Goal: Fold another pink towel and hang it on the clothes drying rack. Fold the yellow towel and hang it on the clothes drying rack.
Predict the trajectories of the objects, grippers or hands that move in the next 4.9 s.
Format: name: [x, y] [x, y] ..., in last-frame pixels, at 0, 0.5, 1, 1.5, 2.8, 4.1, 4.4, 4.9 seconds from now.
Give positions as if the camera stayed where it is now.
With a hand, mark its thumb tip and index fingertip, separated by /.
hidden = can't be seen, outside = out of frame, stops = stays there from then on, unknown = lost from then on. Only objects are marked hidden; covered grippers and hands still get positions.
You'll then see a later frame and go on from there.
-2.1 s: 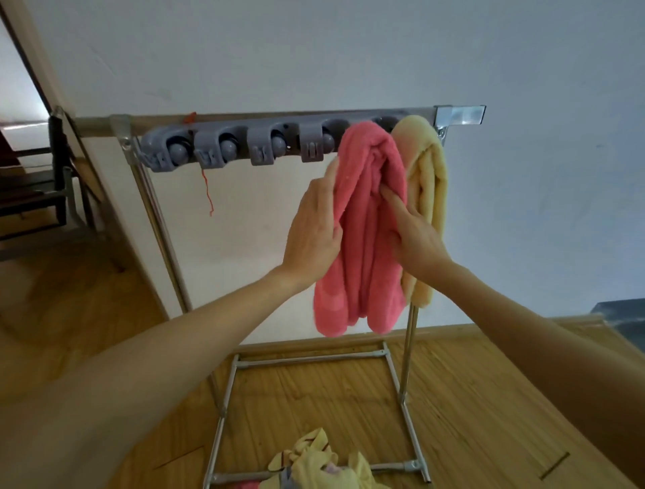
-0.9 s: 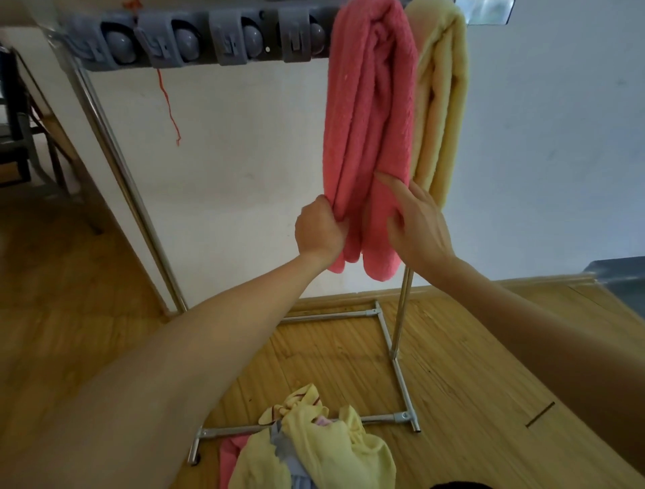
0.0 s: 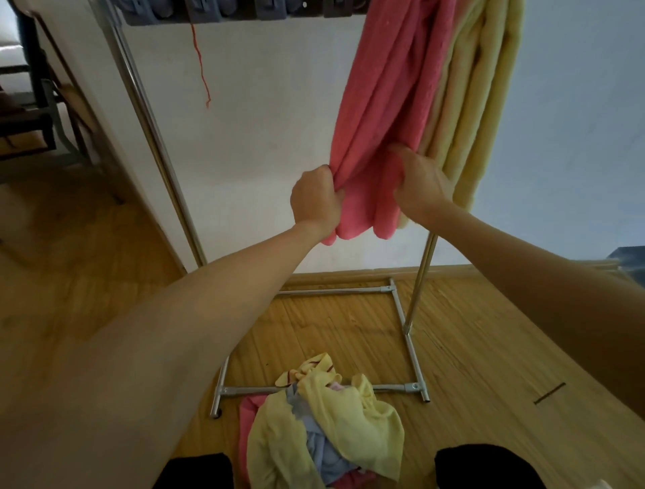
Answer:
pink towel: [388, 101] [471, 34] stops
yellow towel with red stripes: [348, 415] [348, 415] [348, 415] [334, 363] outside hidden hidden hidden
left hand: [332, 187]/[331, 189] [332, 298]/[322, 271] [310, 432]/[323, 418] [336, 429]/[344, 427] [299, 351]/[300, 351] outside outside [250, 478]/outside
right hand: [407, 178]/[390, 141] [392, 285]/[382, 258] [365, 456]/[358, 437] [349, 466]/[355, 445] [410, 401]/[391, 385] [440, 355]/[401, 327] [453, 384]/[422, 366] outside/[402, 450]

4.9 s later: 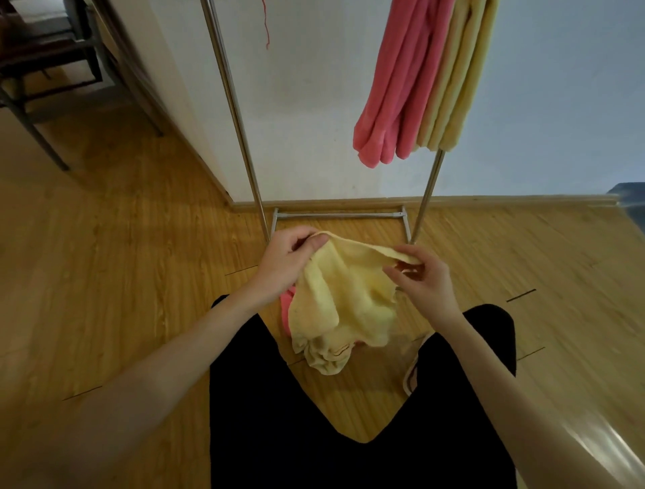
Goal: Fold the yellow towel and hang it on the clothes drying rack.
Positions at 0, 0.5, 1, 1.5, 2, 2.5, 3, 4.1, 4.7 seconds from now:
yellow towel with red stripes: [348, 287] [313, 299] [311, 303] [327, 302] [339, 284] [344, 267] [352, 234] [376, 273] [372, 285]
left hand: [326, 235]/[333, 244] [307, 234]/[312, 252] [326, 226]/[329, 240] [344, 211]/[345, 228] [322, 199]/[325, 208] [295, 205]/[295, 211] [305, 121]/[295, 130] [326, 217]/[350, 201] [351, 248]/[358, 252]
right hand: [386, 267]/[391, 249] [359, 289]/[353, 285] [316, 292]/[309, 285] [313, 285]/[323, 278] [369, 259]/[381, 265] [394, 224]/[396, 221] [428, 127]/[431, 123] [415, 177]/[409, 172] [401, 191]/[396, 187]

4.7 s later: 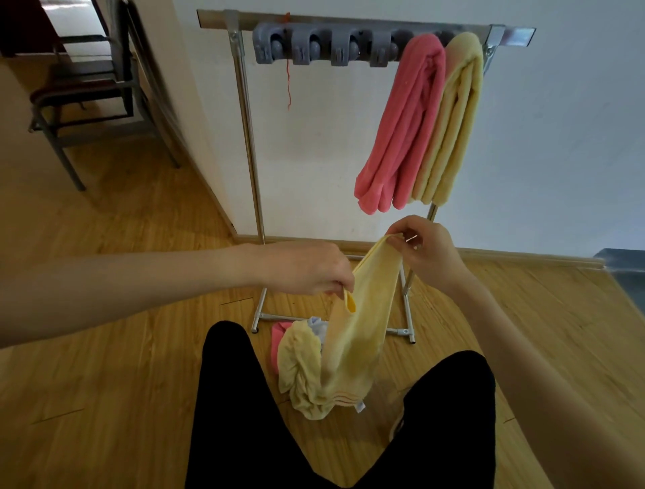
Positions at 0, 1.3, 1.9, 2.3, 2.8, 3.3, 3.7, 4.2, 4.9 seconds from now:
yellow towel with red stripes: [361, 323] [341, 302] [344, 303] [352, 289] [340, 308] [330, 309] [352, 285] [359, 208] [371, 83]
left hand: [343, 285]/[349, 289] [366, 231]/[351, 233] [332, 291]/[326, 251] [347, 325]/[342, 314] [349, 289]/[331, 293] [360, 294]/[353, 295] [349, 266]/[339, 270] [323, 189]/[336, 205] [327, 48]/[347, 35]
right hand: [391, 239]/[387, 235] [366, 248]/[376, 216] [370, 227]/[378, 201] [387, 209]/[398, 191] [408, 307]/[417, 295] [371, 302]/[342, 288] [375, 275]/[382, 275] [399, 203]/[394, 196] [393, 65]/[391, 40]

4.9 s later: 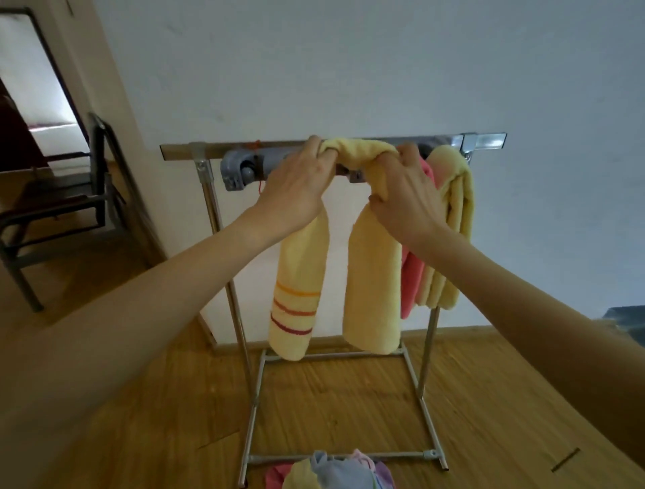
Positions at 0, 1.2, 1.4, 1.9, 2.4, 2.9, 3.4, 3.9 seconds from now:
yellow towel with red stripes: [358, 207] [380, 244] [381, 252] [355, 289] [330, 322] [372, 302] stops
plain yellow towel: [299, 477] [299, 477] [299, 477] [299, 477] [299, 477] [299, 477] [299, 477] [317, 445]
left hand: [305, 180]/[325, 166] [353, 215]/[360, 193] [360, 254]/[341, 233] [330, 282]/[322, 286] [307, 300]/[302, 296] [330, 350]/[332, 334] [307, 487]/[316, 473] [305, 488]/[312, 485]
right hand: [382, 191]/[376, 168] [377, 228]/[369, 194] [376, 238]/[381, 202] [370, 281]/[375, 283] [356, 299]/[364, 282] [368, 338]/[370, 328] outside outside

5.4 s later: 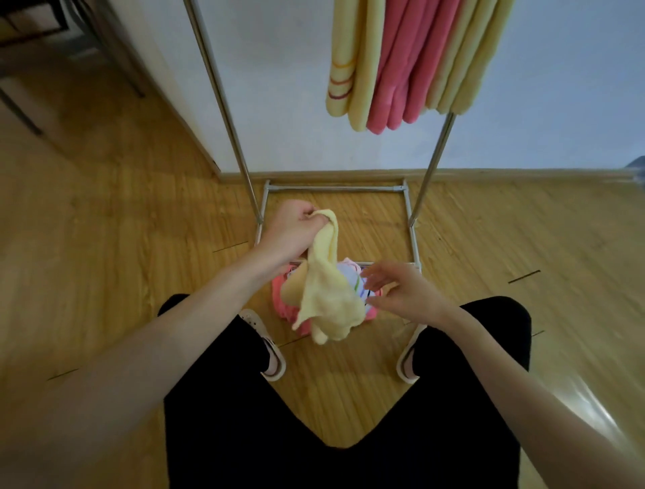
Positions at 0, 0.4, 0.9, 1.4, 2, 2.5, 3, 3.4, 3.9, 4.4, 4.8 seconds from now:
plain yellow towel: [324, 284] [317, 277] [356, 267] [369, 272] [322, 269] [276, 265] [268, 255] [274, 259] [285, 272] [309, 295] [347, 282]
left hand: [324, 217]/[328, 225] [297, 189]/[299, 187] [312, 174]/[314, 171] [375, 226]/[366, 198] [298, 141]/[295, 155] [241, 122]/[246, 141] [227, 113]/[234, 135] [245, 123]/[245, 140] [253, 141]/[252, 155] [256, 234]/[247, 225] [288, 206]/[282, 206]
right hand: [367, 301]/[361, 279] [363, 276]/[368, 284] [377, 176]/[363, 208] [368, 171]/[351, 196] [352, 201]/[348, 218] [379, 244]/[377, 231] [371, 217]/[374, 236] [313, 228]/[300, 234] [285, 241]/[296, 242] [352, 229]/[358, 227] [429, 192]/[438, 189]

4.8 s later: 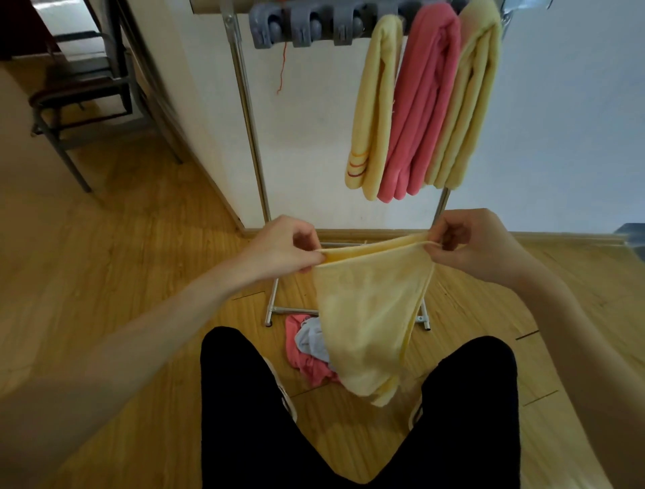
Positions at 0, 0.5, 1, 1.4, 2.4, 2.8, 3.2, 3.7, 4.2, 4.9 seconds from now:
plain yellow towel: [371, 313] [377, 322] [373, 332] [367, 321] [353, 306] [365, 276] [361, 268] [374, 285] [333, 278] [343, 245]
left hand: [325, 258]/[320, 258] [339, 279]/[383, 276] [335, 298]/[355, 299] [363, 293]/[363, 302] [379, 220]/[365, 221] [381, 213]/[375, 173] [348, 303]/[346, 287] [347, 294]/[349, 297] [364, 247]/[354, 253] [344, 223]/[333, 231]
right hand: [428, 250]/[434, 249] [433, 246]/[431, 237] [415, 231]/[405, 226] [406, 232]/[394, 220] [378, 238]/[373, 212] [398, 194]/[392, 175] [389, 186]/[386, 166] [458, 212]/[466, 195] [401, 320]/[399, 303] [385, 229]/[377, 234]

